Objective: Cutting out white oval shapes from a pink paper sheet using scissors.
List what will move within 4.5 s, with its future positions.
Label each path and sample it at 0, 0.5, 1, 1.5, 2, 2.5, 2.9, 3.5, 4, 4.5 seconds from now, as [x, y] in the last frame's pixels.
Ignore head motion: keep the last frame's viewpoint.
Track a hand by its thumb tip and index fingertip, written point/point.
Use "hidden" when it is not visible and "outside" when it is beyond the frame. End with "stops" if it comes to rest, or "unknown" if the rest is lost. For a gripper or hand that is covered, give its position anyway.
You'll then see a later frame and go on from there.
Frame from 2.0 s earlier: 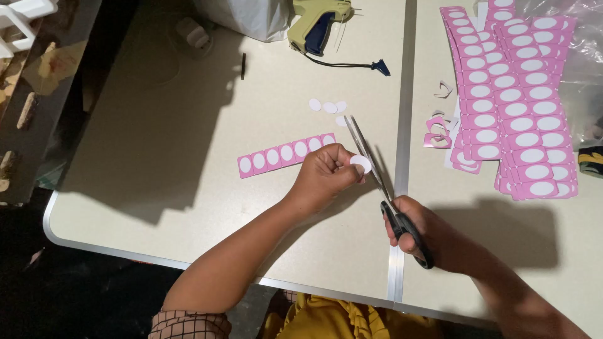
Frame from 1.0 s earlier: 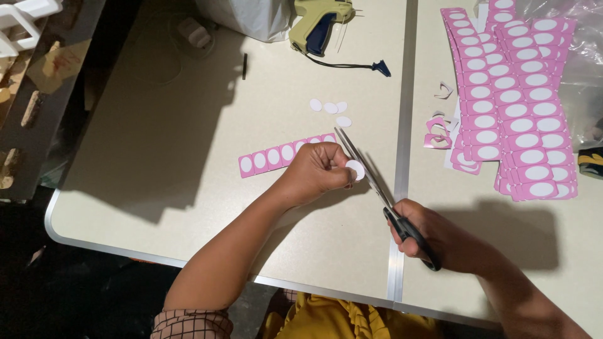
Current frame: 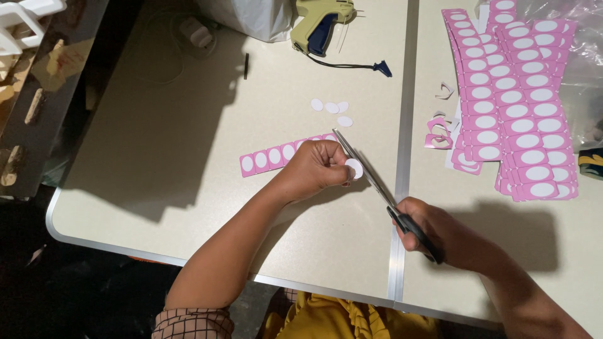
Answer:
black-handled scissors: [391, 204] [426, 161] [434, 156] [479, 156] [462, 163] [396, 164] [468, 133] [406, 190] [401, 191] [401, 194]
white paper oval: [353, 169] [320, 125] [326, 131] [335, 119] stops
pink strip with white ovals: [287, 153] [287, 153] [287, 153] [311, 166] [318, 159] [307, 122] [351, 164] [339, 146] [346, 153] [348, 159]
pink scrap with oval hole: hidden [343, 166] [343, 166] [343, 166] [343, 166] [388, 207] [433, 167] [424, 166] stops
left hand: [353, 175]/[345, 174] [319, 129]/[313, 130] [341, 147]/[335, 120] [342, 164]/[331, 147] [338, 175]/[322, 154] [319, 134]/[287, 112] [374, 188]/[365, 154] [358, 155]/[342, 124] [362, 164]/[358, 130] [366, 172]/[363, 138]
right hand: [411, 236]/[404, 235] [420, 186]/[421, 185] [426, 174]/[425, 181] [462, 169]/[465, 172] [433, 191]/[459, 177] [389, 202]/[425, 181] [430, 162]/[462, 163] [421, 218]/[398, 215] [423, 224]/[395, 219] [421, 229]/[395, 222]

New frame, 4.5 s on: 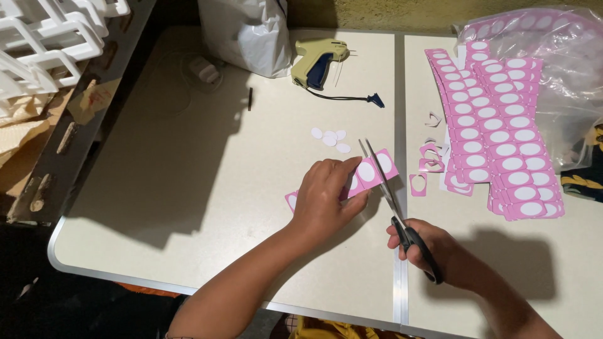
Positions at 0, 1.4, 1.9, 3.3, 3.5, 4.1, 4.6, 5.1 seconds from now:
black-handled scissors: [397, 213] [395, 212] [396, 212] [417, 188] [414, 186] [411, 191] [393, 207] [381, 213]
pink strip with white ovals: [343, 181] [340, 184] [338, 184] [303, 176] [299, 180] stops
small pink piece with one white oval: hidden hidden hidden [364, 158] [364, 158] [363, 164] [362, 169] [357, 171]
left hand: [363, 192]/[359, 160] [362, 194]/[355, 162] [360, 193]/[354, 163] [336, 177]/[325, 150] [337, 179]/[326, 144] [359, 170]/[369, 158] [360, 171]/[361, 177] [357, 174]/[353, 180]
right hand: [419, 247]/[392, 241] [397, 249]/[391, 239] [400, 242]/[394, 242] [418, 208]/[416, 218] [415, 203]/[413, 217] [411, 207]/[409, 222] [408, 235]/[385, 235] [392, 239]/[372, 242]

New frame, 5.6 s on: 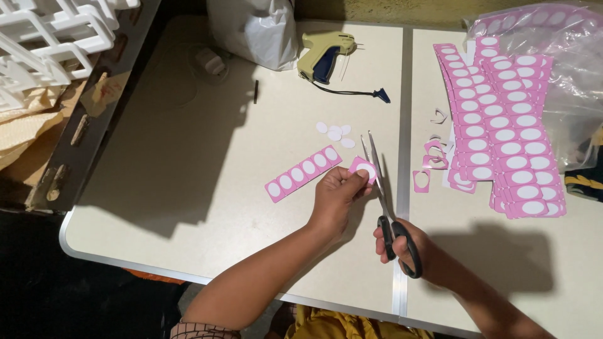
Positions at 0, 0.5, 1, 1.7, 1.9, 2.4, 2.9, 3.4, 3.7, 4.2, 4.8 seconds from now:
right hand: [404, 240]/[376, 238] [403, 242]/[379, 240] [408, 243]/[384, 243] [403, 241]/[384, 239] [405, 241]/[385, 240] [411, 239]/[389, 239] [411, 240]/[392, 244] [411, 239]/[388, 245] [410, 240]/[387, 242] [410, 239]/[383, 239] [413, 237]/[383, 237]

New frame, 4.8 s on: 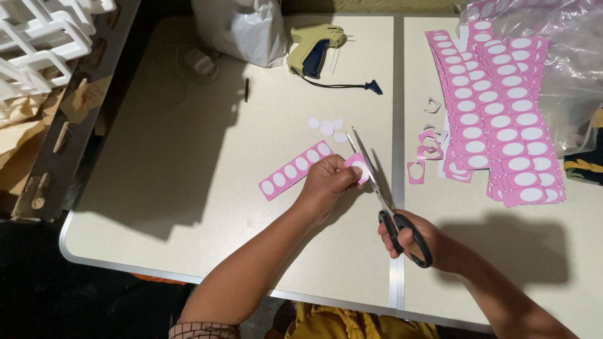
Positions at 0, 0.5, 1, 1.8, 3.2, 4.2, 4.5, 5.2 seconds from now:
black-handled scissors: [384, 203] [385, 204] [386, 204] [386, 204] [375, 182] [373, 187] stops
small pink piece with one white oval: [358, 169] [357, 170] [356, 170] [353, 170] [352, 153] [353, 159] stops
left hand: [359, 172]/[348, 176] [359, 172]/[348, 176] [358, 172]/[347, 176] [354, 171]/[343, 174] [356, 159]/[348, 162] [358, 166]/[350, 169] stops
right hand: [410, 232]/[381, 232] [405, 231]/[385, 234] [408, 230]/[388, 234] [399, 228]/[390, 236] [387, 185]/[378, 219] [391, 197]/[373, 220] [385, 200]/[370, 220] [391, 206]/[378, 221]

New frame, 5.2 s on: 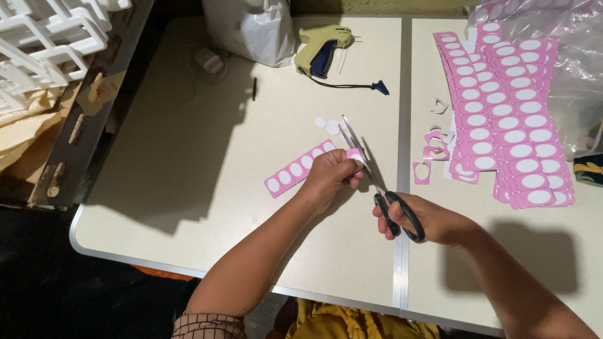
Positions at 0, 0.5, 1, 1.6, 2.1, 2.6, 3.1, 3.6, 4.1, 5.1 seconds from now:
right hand: [393, 203]/[381, 219] [388, 198]/[382, 226] [391, 196]/[383, 228] [392, 199]/[382, 221] [394, 203]/[385, 225] [392, 200]/[384, 220] [391, 208]/[378, 221] [395, 212]/[375, 222] [394, 211]/[378, 224] [376, 209]/[369, 211]

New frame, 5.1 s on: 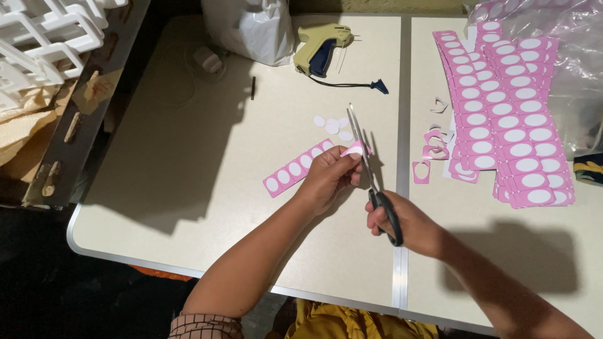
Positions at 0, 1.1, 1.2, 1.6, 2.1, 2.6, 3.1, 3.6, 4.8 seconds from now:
left hand: [359, 155]/[356, 160] [356, 163]/[345, 169] [355, 163]/[345, 169] [355, 164]/[343, 168] [366, 163]/[359, 163] [359, 163]/[347, 163] [358, 164]/[348, 166] [356, 164]/[344, 164] [350, 153]/[343, 158]
right hand: [376, 209]/[369, 211] [390, 214]/[368, 219] [391, 213]/[370, 220] [392, 214]/[373, 223] [384, 197]/[366, 210] [388, 212]/[363, 219] [391, 213]/[362, 217] [389, 217]/[366, 218] [382, 209]/[365, 216]

